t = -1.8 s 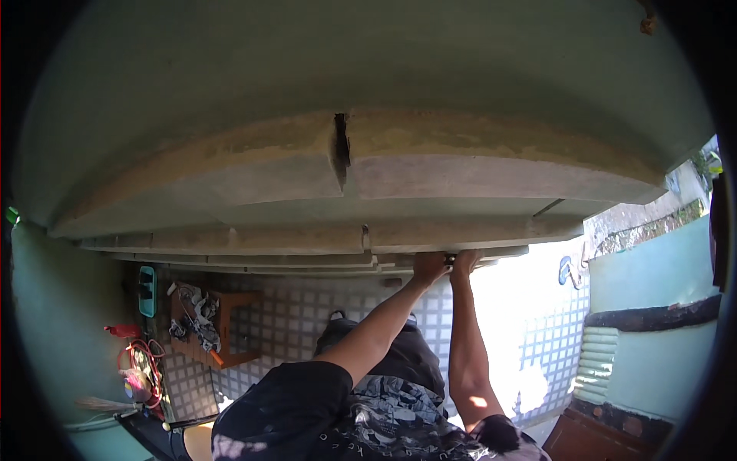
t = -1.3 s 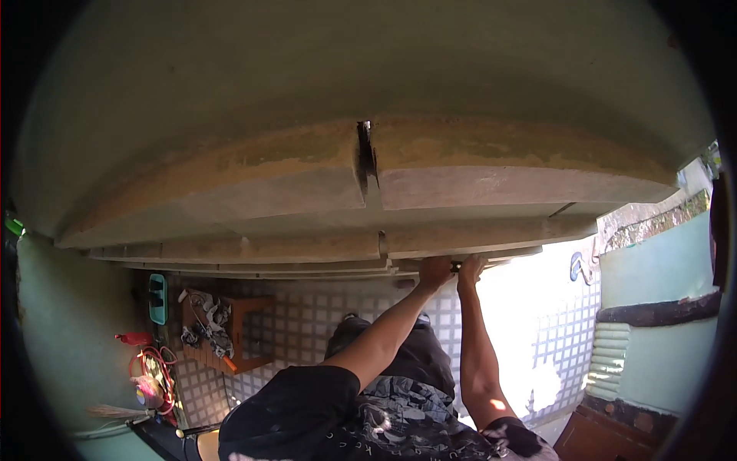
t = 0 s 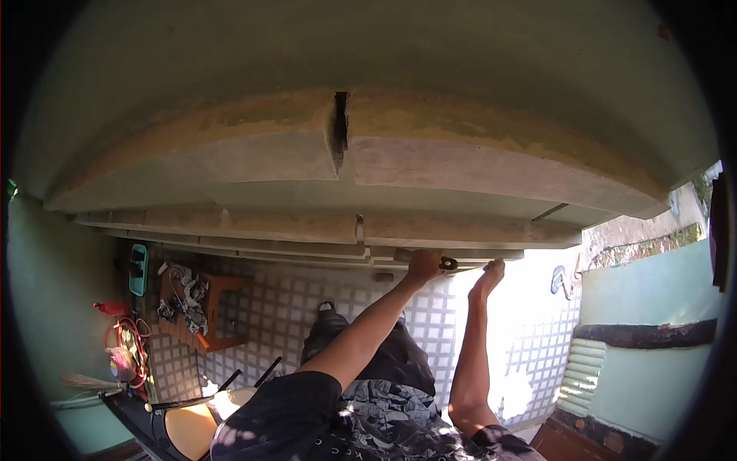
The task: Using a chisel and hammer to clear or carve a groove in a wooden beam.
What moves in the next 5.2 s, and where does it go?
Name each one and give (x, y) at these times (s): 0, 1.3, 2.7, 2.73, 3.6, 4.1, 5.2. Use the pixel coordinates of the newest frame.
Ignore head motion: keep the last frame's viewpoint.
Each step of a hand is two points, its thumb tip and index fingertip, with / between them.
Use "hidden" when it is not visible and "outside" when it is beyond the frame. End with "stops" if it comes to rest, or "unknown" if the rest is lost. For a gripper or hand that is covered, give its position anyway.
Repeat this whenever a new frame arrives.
flat metal file with black and yellow handle: (425, 259) (412, 258) (423, 262) (423, 261) (417, 264) (414, 265) (395, 271)
left hand: (443, 272)/(443, 261) (431, 265)/(428, 255) (441, 274)/(442, 262) (441, 274)/(442, 262) (437, 281)/(439, 271) (428, 277)/(429, 269) (412, 279)/(409, 273)
right hand: (495, 260)/(487, 264) (463, 240)/(461, 242) (483, 252)/(470, 255) (479, 247)/(468, 250) (459, 257)/(459, 259) (514, 263)/(510, 259) (436, 275)/(425, 280)

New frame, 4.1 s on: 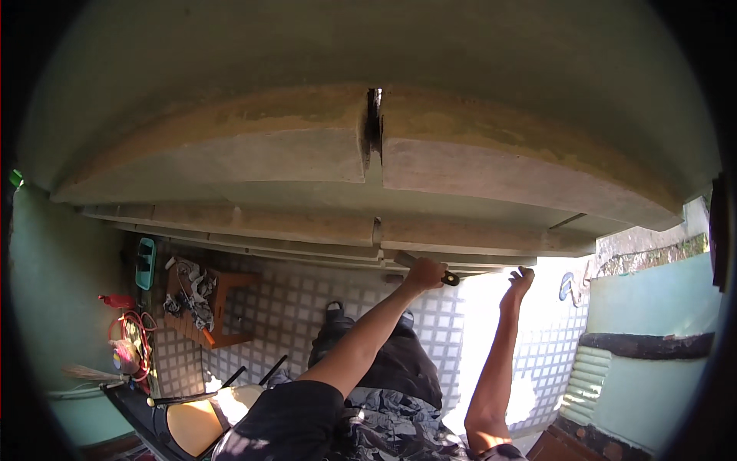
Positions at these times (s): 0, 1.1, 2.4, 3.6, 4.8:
flat metal file with black and yellow handle: (426, 269) (407, 274) (411, 281) (425, 281) (425, 272)
left hand: (440, 282)/(441, 273) (423, 283)/(421, 277) (337, 285)/(345, 273) (344, 305)/(351, 306) (347, 233)/(322, 222)
right hand: (527, 270)/(522, 266) (449, 281)/(437, 284) (409, 277)/(414, 280) (423, 294)/(422, 264) (424, 286)/(424, 253)

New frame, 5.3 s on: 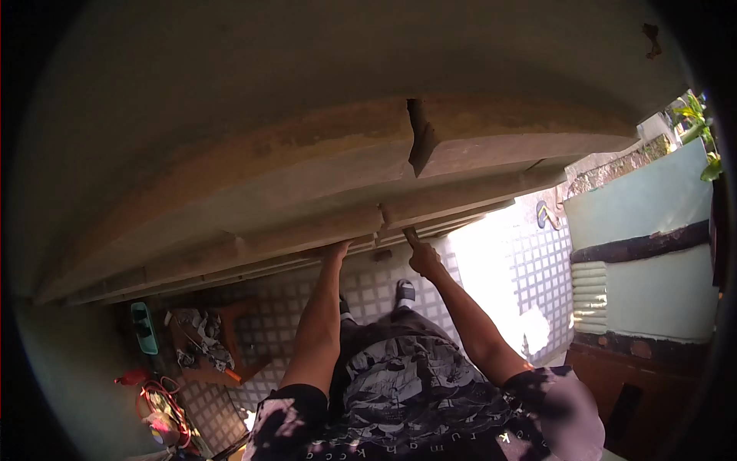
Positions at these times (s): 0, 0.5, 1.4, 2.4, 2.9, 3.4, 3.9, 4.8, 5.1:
flat metal file with black and yellow handle: (416, 245) (412, 247) (382, 245) (377, 235) (377, 238) (375, 241) (389, 241) stops
left hand: (341, 227)/(314, 221) (350, 229)/(325, 220) (352, 253)/(333, 241) (341, 224)/(351, 218) (319, 240)/(319, 242) (367, 250)/(360, 239) (384, 227)/(380, 234) (383, 234)/(377, 231) (380, 238)/(376, 229)
right hand: (418, 257)/(408, 228) (406, 260)/(408, 228) (386, 237)/(375, 239) (374, 226)/(366, 232) (378, 230)/(368, 235) (375, 233)/(363, 237) (396, 254)/(397, 263) (320, 279)/(325, 270) (318, 281)/(320, 271)

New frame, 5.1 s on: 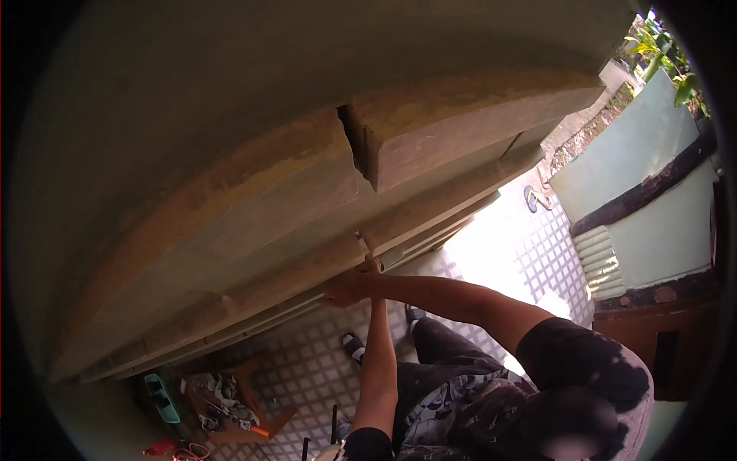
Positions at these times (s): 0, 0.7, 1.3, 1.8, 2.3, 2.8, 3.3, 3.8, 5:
flat metal file with black and yellow handle: (380, 264) (377, 265) (377, 265) (371, 270) (390, 260) (378, 272) (397, 271) (420, 280) (388, 270)
left hand: (372, 266)/(366, 259) (369, 261)/(366, 262) (368, 258)/(362, 259) (372, 260)/(365, 256) (378, 256)/(372, 252) (377, 261)/(377, 274) (404, 268)/(397, 278) (407, 325)/(399, 294) (341, 311)/(358, 290)
right hand: (318, 324)/(318, 313) (303, 329)/(317, 320) (329, 333)/(331, 319) (324, 322)/(332, 314) (332, 319)/(339, 312) (360, 339)/(370, 334) (406, 287)/(399, 294) (411, 279)/(419, 256) (378, 278)/(398, 253)

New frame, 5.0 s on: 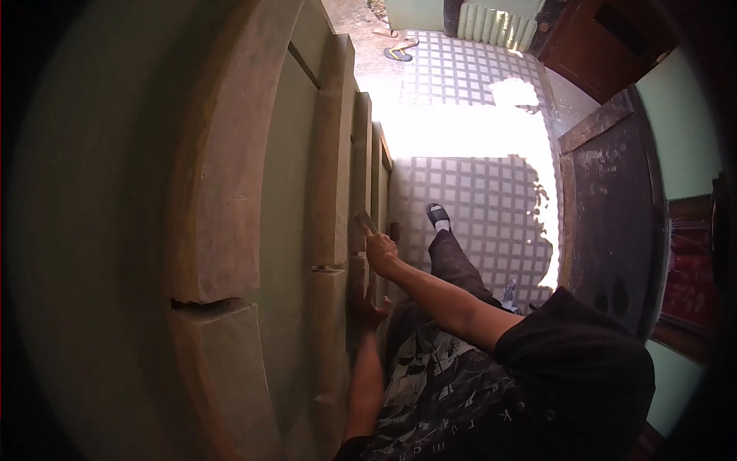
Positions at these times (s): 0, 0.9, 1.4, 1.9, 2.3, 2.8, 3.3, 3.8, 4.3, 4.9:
flat metal file with black and yellow handle: (373, 236) (376, 247) (373, 247) (366, 235) (368, 235) (365, 230) (370, 215) (369, 234) (367, 200) (370, 134)
left hand: (385, 298)/(374, 275) (385, 300)/(376, 278) (386, 302)/(375, 283) (384, 301)/(371, 284) (384, 298)/(369, 282) (360, 251)/(349, 246) (377, 239)/(377, 241) (386, 266)/(371, 260) (380, 233)/(364, 227) (381, 162)/(363, 155)
right hand: (375, 249)/(364, 218) (366, 232)/(370, 245) (365, 225)/(368, 242) (361, 214)/(360, 234) (361, 215)/(360, 236) (361, 212)/(357, 234) (368, 198)/(367, 219) (366, 216)/(371, 237) (366, 178)/(370, 199) (366, 118)/(367, 133)

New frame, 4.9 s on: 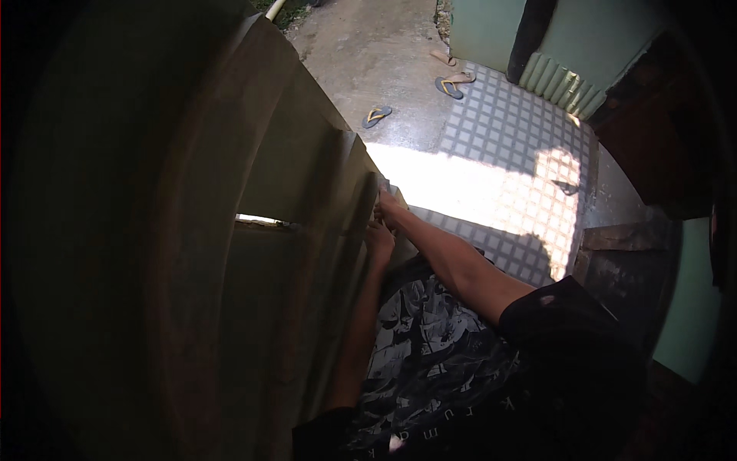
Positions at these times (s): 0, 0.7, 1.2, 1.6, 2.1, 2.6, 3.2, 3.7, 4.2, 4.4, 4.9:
flat metal file with black and yellow handle: (381, 202) (363, 236) (363, 235) (367, 228) (374, 217) (372, 238) (357, 234) (350, 232) (351, 242) (349, 252) (351, 258)
left hand: (385, 234)/(368, 222) (367, 272)/(351, 261) (361, 269)/(352, 263) (372, 257)/(360, 254) (375, 244)/(373, 248) (376, 263)/(369, 262) (360, 266)/(346, 260) (353, 259)/(346, 262) (357, 273)/(348, 271) (357, 282)/(350, 282) (355, 285)/(351, 287)
right hand: (382, 182)/(378, 202) (362, 215)/(361, 239) (364, 215)/(357, 239) (365, 208)/(363, 230) (369, 201)/(371, 221) (367, 217)/(368, 238) (352, 211)/(352, 238) (347, 213)/(346, 241) (344, 218)/(353, 245) (340, 229)/(349, 255) (346, 238)/(353, 265)

